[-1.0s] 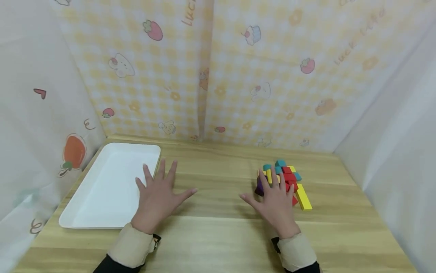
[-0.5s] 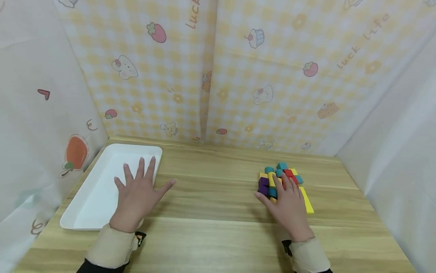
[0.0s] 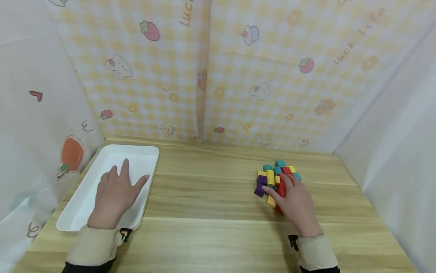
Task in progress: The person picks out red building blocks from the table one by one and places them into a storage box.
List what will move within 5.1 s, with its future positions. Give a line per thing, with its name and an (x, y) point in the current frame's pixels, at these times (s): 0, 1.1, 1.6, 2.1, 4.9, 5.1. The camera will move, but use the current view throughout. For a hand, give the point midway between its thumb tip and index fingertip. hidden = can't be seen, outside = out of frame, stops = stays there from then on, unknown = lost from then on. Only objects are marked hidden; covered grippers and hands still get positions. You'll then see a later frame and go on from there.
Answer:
white rectangular storage tray: (112, 187) (112, 187) (112, 187) (112, 187) (138, 179) (143, 177)
left hand: (133, 169) (99, 186) unknown
right hand: (272, 181) (292, 189) (288, 194) (287, 198) (289, 198) (290, 196)

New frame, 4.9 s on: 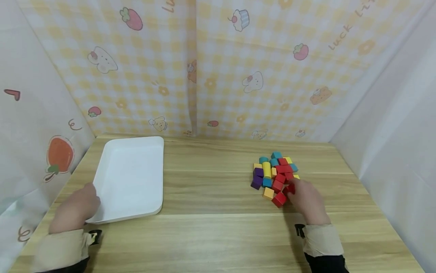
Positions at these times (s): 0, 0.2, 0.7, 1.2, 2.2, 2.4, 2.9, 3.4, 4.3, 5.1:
white rectangular storage tray: (130, 178) (135, 176) (145, 173) (157, 174) (169, 175) stops
red cube block: (289, 189) (290, 186) (288, 183) (268, 181) (225, 181) (218, 181) (206, 177) (195, 171) (186, 169) (182, 172)
left hand: (86, 198) (93, 194) (108, 190) (116, 190) (130, 191) stops
right hand: (286, 191) (288, 189) (282, 186) (264, 182) (221, 182) (214, 182) (201, 179) (190, 173) (181, 172) (177, 174)

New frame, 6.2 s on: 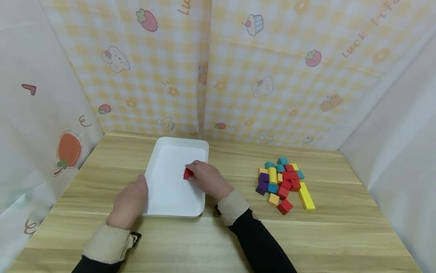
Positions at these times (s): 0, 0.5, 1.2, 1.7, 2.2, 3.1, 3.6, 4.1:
right hand: (184, 175) (187, 169) (193, 169) (209, 170) (237, 178) (255, 192) (269, 196) (276, 198)

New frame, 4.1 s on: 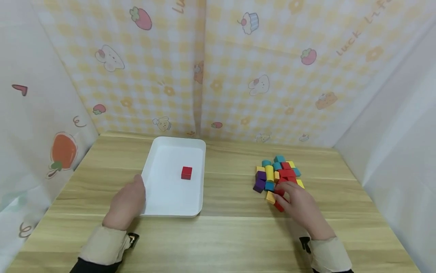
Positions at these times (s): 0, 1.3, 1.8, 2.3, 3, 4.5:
red cube block: (280, 206) (280, 206) (283, 202) (282, 202) (279, 198) (232, 187)
right hand: (273, 196) (279, 203) (278, 204) (277, 207) (273, 202) (224, 190)

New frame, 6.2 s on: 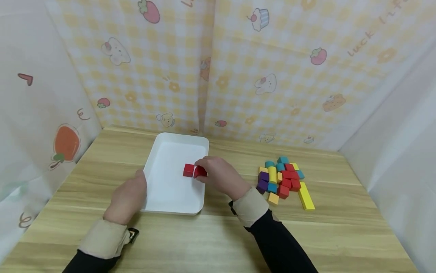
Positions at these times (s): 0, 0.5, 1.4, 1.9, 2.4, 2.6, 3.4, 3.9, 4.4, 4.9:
red cube block: (189, 171) (189, 171) (188, 164) stops
red cube block: (200, 172) (198, 170) (192, 173) stops
right hand: (193, 177) (191, 175) (187, 176) (186, 176) (187, 174) (186, 173) (192, 173) (204, 178) (217, 181) (239, 184)

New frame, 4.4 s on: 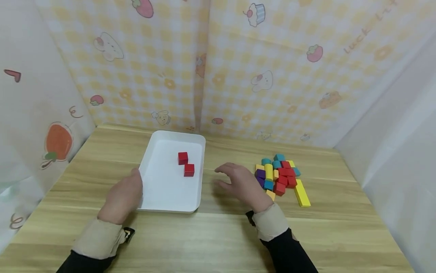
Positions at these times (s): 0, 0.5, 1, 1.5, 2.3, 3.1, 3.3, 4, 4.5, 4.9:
red cube block: (280, 189) (280, 189) (280, 189) (280, 189) (281, 187) (282, 188) (282, 188) (280, 186) (259, 185) (229, 183)
right hand: (213, 179) (235, 182) (258, 187) (275, 188) (275, 192) (277, 194) (277, 195) (277, 193) (254, 187) (224, 186)

